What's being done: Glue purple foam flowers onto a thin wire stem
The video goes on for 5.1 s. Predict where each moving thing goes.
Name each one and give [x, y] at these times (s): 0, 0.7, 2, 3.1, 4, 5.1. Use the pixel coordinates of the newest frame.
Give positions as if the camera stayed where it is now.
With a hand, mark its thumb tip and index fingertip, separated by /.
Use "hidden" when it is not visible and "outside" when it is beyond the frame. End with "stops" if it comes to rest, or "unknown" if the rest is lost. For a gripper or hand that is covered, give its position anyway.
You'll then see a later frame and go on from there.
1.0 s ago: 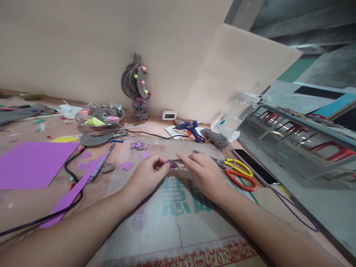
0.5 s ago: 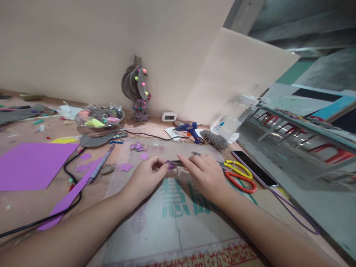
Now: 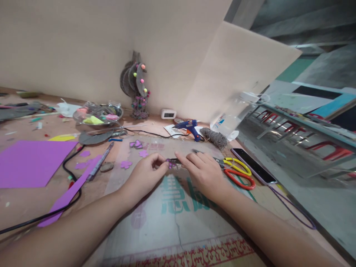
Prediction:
small pink thread snips: [179, 160] [193, 153] [197, 161] [184, 155] [189, 155] [189, 155]
right hand: [188, 166]/[176, 154] [186, 160]/[185, 149] [184, 158]/[182, 156] [187, 154]/[185, 148] [178, 167]/[178, 171] [179, 165]/[177, 170]

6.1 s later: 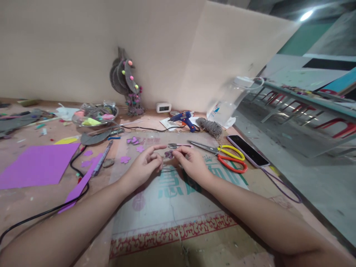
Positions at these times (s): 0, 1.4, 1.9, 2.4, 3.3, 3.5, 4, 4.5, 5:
purple foam flower with twine stem: [169, 155] [166, 155] [164, 153] [164, 153] [166, 156] [166, 156] [165, 154] [161, 150] [162, 150]
small pink thread snips: [180, 146] [179, 143] [177, 151] [176, 151] [173, 153] [174, 153] [176, 150] [181, 145] [176, 144]
left hand: [162, 160]/[166, 147] [163, 155]/[162, 160] [162, 154]/[162, 158] [162, 154]/[162, 159] [163, 157]/[164, 161] [163, 157]/[164, 162] [163, 155]/[164, 160] [158, 151]/[159, 155] [160, 151]/[159, 155]
right hand: [174, 152]/[173, 159] [183, 143]/[180, 143] [180, 153]/[176, 143] [179, 154]/[175, 144] [175, 158]/[172, 147] [175, 158]/[172, 147] [178, 155]/[175, 143] [183, 147]/[180, 140] [173, 167]/[165, 167]

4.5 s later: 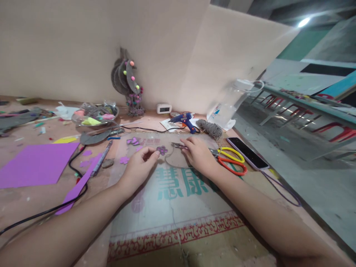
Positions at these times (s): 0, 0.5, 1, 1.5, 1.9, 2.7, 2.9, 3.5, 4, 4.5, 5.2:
purple foam flower with twine stem: [162, 151] [163, 151] [164, 152] [165, 158] [164, 158] [165, 153] [167, 153] [167, 154] [175, 145] [170, 153] [166, 160]
left hand: [159, 152]/[159, 156] [160, 152]/[159, 156] [162, 154]/[162, 158] [164, 154]/[163, 157] [162, 153]/[163, 158] [161, 151]/[162, 157] [165, 155]/[164, 157] [165, 157]/[166, 160] [169, 169]/[173, 171] [156, 157]/[157, 161] [162, 155]/[162, 161]
right hand: [184, 148]/[180, 141] [173, 168]/[166, 168] [174, 151]/[171, 153] [168, 158]/[169, 163] [167, 157]/[167, 161] [168, 155]/[171, 159] [168, 154]/[171, 158] [171, 151]/[174, 156] [179, 143]/[181, 150] [174, 151]/[175, 155] [170, 157]/[173, 162]

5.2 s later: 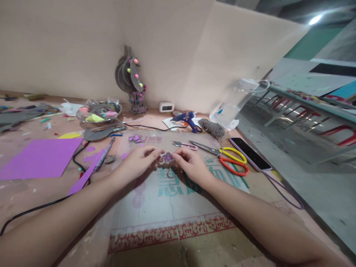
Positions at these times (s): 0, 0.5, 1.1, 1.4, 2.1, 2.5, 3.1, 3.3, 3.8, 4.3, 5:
blue hot glue gun: [185, 118] [185, 118] [185, 118] [185, 118] [185, 118] [185, 118] [185, 118] [185, 118] [185, 118] [185, 118] [201, 116]
left hand: [163, 152]/[163, 159] [164, 155]/[163, 164] [165, 156]/[167, 157] [166, 157]/[165, 153] [164, 155]/[163, 157] [161, 153]/[156, 162] [165, 156]/[164, 161] [165, 156]/[161, 157] [165, 155]/[164, 161] [162, 153]/[160, 159] [161, 153]/[158, 160]
right hand: [172, 155]/[174, 160] [172, 156]/[173, 160] [171, 161]/[170, 162] [174, 155]/[173, 156] [175, 151]/[175, 157] [178, 149]/[177, 154] [176, 151]/[175, 156] [176, 152]/[175, 157] [172, 155]/[172, 160] [194, 125]/[198, 119] [193, 124]/[190, 126]

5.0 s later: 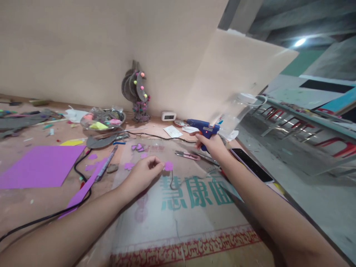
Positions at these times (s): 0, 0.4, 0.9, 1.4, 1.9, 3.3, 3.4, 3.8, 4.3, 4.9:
blue hot glue gun: [204, 128] [197, 166] [192, 171] [192, 171] [191, 171] [192, 169] [192, 169] [192, 169] [195, 169] [190, 127]
right hand: [196, 135]/[192, 136] [190, 172]/[192, 174] [185, 177]/[191, 177] [184, 176]/[191, 177] [184, 177]/[190, 179] [185, 174]/[187, 173] [185, 174]/[188, 173] [185, 174]/[188, 173] [189, 175]/[189, 177] [188, 132]/[190, 131]

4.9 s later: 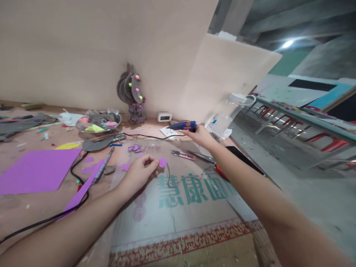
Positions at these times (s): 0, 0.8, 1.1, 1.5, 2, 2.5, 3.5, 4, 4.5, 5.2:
right hand: [183, 131]/[185, 131] [167, 171]/[174, 171] [172, 168]/[171, 171] [172, 165]/[170, 162] [168, 164]/[170, 161] [166, 165]/[169, 166] [173, 163]/[169, 159] [171, 161]/[170, 161] [170, 158]/[165, 156] [170, 160]/[173, 160]

